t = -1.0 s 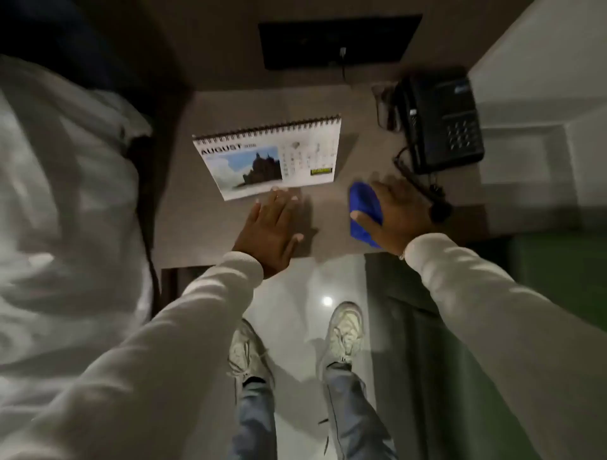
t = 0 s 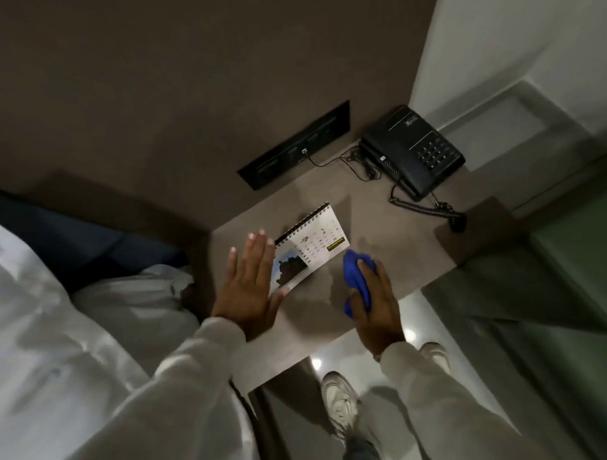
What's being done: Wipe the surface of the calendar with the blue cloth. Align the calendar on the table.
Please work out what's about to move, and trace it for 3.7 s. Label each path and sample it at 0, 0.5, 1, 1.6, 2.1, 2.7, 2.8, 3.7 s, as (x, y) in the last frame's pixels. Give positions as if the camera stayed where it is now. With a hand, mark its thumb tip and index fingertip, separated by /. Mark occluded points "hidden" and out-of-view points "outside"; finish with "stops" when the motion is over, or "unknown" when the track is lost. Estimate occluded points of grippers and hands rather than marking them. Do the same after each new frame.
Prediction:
blue cloth: (358, 280) (320, 249) (304, 255) (318, 240) (323, 235) (328, 238) (325, 245) (389, 241)
spiral-bound desk calendar: (302, 249) (300, 250) (298, 246) (296, 250) (298, 248) (297, 249) (296, 249) (287, 257)
left hand: (287, 284)/(269, 240) (291, 277)/(293, 222) (293, 280)/(294, 222) (294, 283)/(296, 223) (294, 287)/(296, 224) (293, 286)/(296, 223) (293, 285)/(294, 223) (254, 263)/(213, 236)
right hand: (352, 286)/(362, 256) (310, 256)/(327, 233) (294, 258)/(310, 239) (309, 245)/(329, 227) (315, 240)/(336, 221) (322, 241)/(342, 226) (321, 247)/(340, 234) (388, 250)/(389, 232)

